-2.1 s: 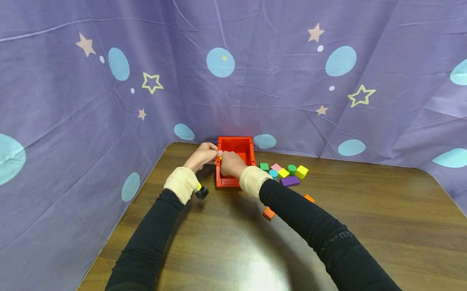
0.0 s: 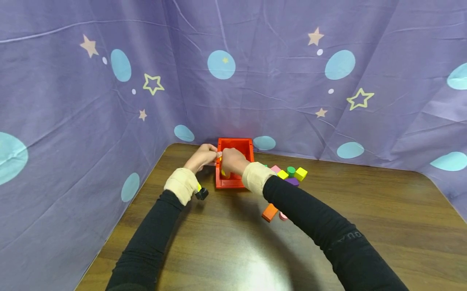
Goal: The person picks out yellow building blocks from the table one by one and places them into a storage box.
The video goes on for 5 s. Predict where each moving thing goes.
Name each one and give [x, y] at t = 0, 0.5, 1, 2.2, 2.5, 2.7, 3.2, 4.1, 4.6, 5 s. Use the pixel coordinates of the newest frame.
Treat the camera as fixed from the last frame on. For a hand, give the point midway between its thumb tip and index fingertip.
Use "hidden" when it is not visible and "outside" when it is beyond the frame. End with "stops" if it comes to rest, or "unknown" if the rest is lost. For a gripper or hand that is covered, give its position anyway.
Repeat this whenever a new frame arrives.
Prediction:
right hand: [222, 171] [227, 166] [234, 164] [260, 172] [268, 178] [272, 183] [277, 197] [279, 200] stops

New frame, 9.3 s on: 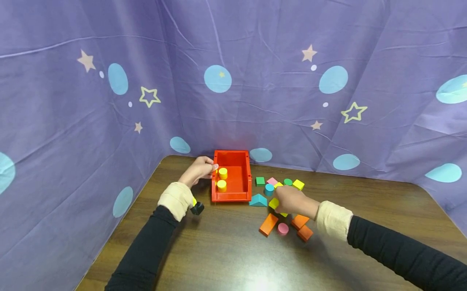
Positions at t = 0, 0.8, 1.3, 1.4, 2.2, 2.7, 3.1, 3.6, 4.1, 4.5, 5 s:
yellow rectangular block: [279, 207] [271, 186] [260, 169] [258, 168] [244, 158] [236, 155] [233, 154] [231, 158] [231, 162] [232, 165] [234, 169]
right hand: [274, 209] [266, 187] [256, 173] [254, 172] [241, 159] [231, 154] [228, 153] [224, 154] [221, 154] [223, 156] [226, 159]

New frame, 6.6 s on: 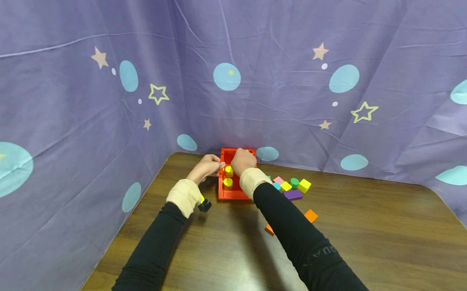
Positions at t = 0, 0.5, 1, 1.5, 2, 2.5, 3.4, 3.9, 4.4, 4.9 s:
right hand: [232, 160] [229, 163] [230, 165] [230, 165] [229, 166] [229, 167] [227, 168] [226, 169] [227, 167] [227, 158]

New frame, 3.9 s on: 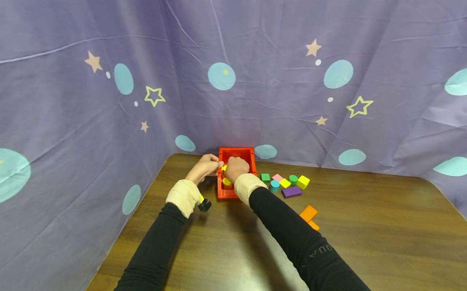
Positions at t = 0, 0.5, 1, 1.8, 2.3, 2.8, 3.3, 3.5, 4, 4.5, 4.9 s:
right hand: [224, 169] [225, 167] [225, 157] [245, 154] [261, 156] [269, 157] [277, 162] [283, 164] [290, 171] [294, 177] [295, 180]

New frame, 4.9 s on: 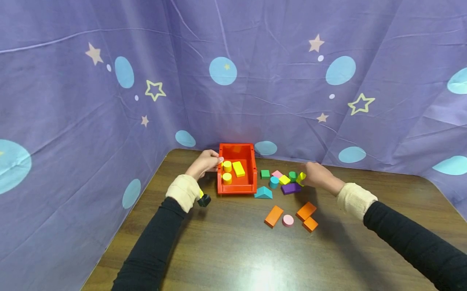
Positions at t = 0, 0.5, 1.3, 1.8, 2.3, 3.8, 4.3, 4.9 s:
yellow cube block: [301, 180] [301, 180] [301, 179] [302, 180] [303, 182] [305, 182] [304, 177] [295, 163]
right hand: [295, 177] [296, 179] [294, 180] [295, 182] [297, 184] [298, 182] [297, 174] [288, 162]

